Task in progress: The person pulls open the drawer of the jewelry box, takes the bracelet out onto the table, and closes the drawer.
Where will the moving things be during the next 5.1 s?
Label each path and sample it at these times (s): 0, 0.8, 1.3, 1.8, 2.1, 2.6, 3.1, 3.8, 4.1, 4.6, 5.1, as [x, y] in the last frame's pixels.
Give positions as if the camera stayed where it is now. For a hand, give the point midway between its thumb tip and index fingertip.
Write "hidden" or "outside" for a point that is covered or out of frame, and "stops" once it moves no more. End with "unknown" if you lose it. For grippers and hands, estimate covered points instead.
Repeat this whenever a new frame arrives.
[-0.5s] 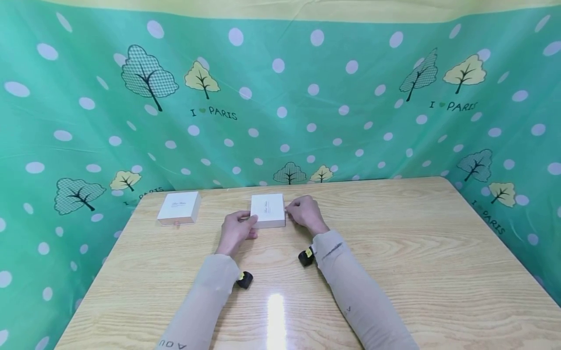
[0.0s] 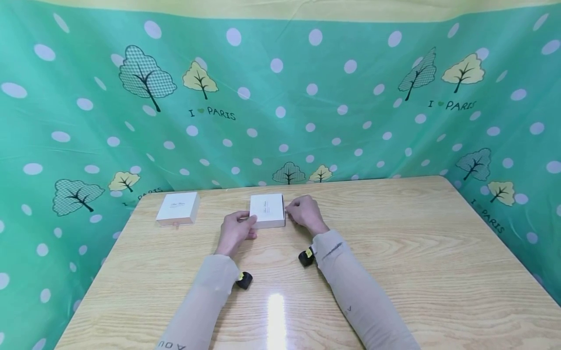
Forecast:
right hand: [283, 211] [286, 211] [288, 211] [290, 211] [290, 211] [292, 211] [294, 211] [296, 211] stops

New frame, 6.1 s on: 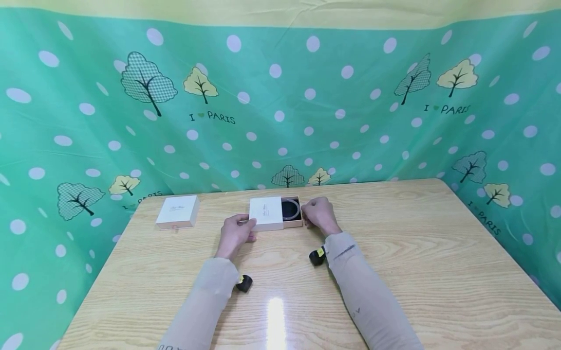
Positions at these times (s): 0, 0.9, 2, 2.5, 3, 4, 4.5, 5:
right hand: [301, 212] [304, 211] [307, 211] [309, 211] [309, 210] [309, 201] [294, 202] [288, 206]

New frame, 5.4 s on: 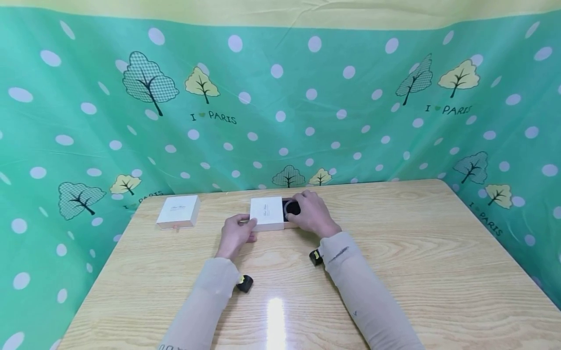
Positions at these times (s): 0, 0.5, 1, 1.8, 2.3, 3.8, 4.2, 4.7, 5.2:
pale bangle bracelet: [295, 208] [293, 208] [290, 207] [291, 207] [292, 205] [303, 204] [308, 205] [313, 204] [317, 204]
right hand: [286, 208] [284, 208] [284, 210] [283, 209] [285, 208] [296, 205] [301, 206] [306, 205] [310, 204]

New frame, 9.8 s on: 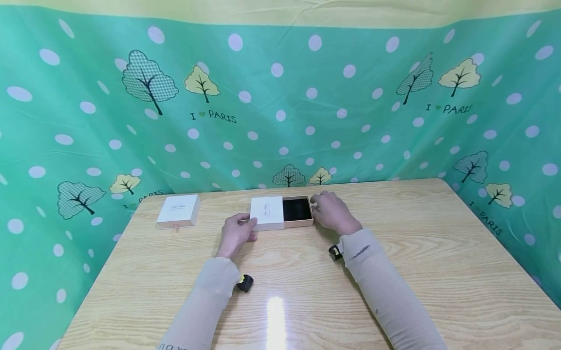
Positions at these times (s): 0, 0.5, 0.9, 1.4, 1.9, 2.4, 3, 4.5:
right hand: [310, 206] [309, 206] [309, 207] [308, 207] [305, 207] [303, 207] [301, 207] [294, 214]

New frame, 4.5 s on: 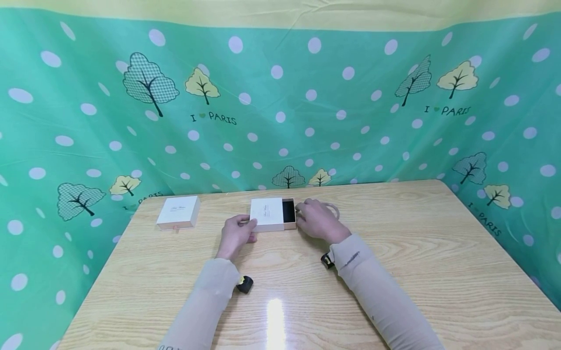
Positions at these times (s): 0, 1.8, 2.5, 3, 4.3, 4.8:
right hand: [294, 215] [286, 220] [282, 221] [282, 212] [271, 204] [273, 209]

